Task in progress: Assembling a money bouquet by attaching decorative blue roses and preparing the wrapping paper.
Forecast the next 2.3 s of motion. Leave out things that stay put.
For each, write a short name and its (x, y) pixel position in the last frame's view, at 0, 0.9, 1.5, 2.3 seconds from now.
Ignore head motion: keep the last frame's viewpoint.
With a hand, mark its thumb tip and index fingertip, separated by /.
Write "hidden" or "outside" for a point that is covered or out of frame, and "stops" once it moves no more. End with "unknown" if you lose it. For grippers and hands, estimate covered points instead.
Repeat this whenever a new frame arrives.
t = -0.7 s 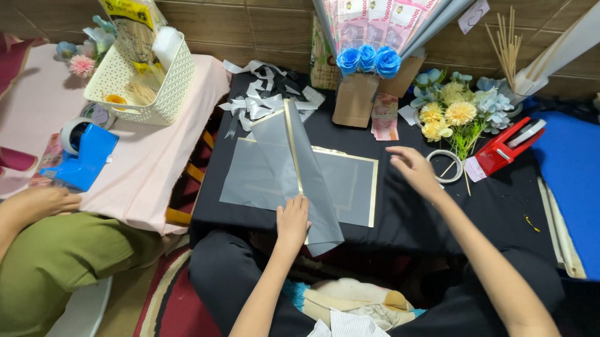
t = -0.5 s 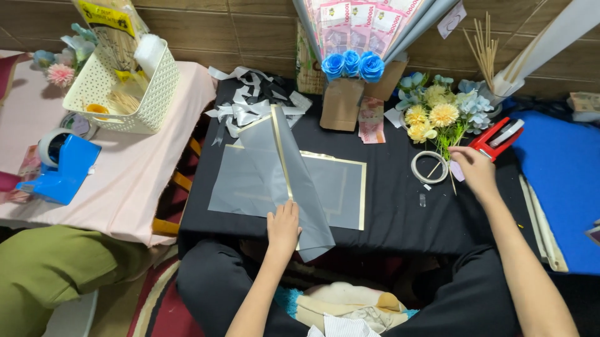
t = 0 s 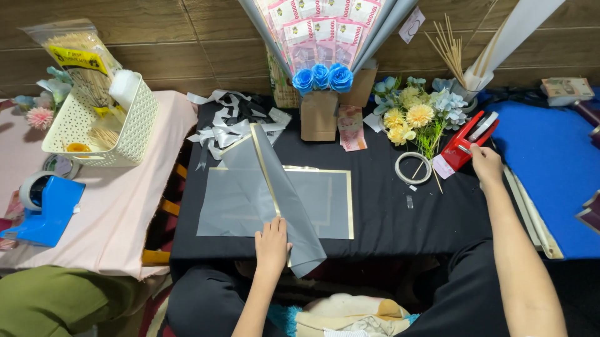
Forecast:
small piece of clear tape: hidden hidden (459, 154) (349, 192)
right hand: (475, 144)/(473, 153) (466, 145)/(468, 147) (458, 152)/(462, 154) (353, 195)/(348, 191)

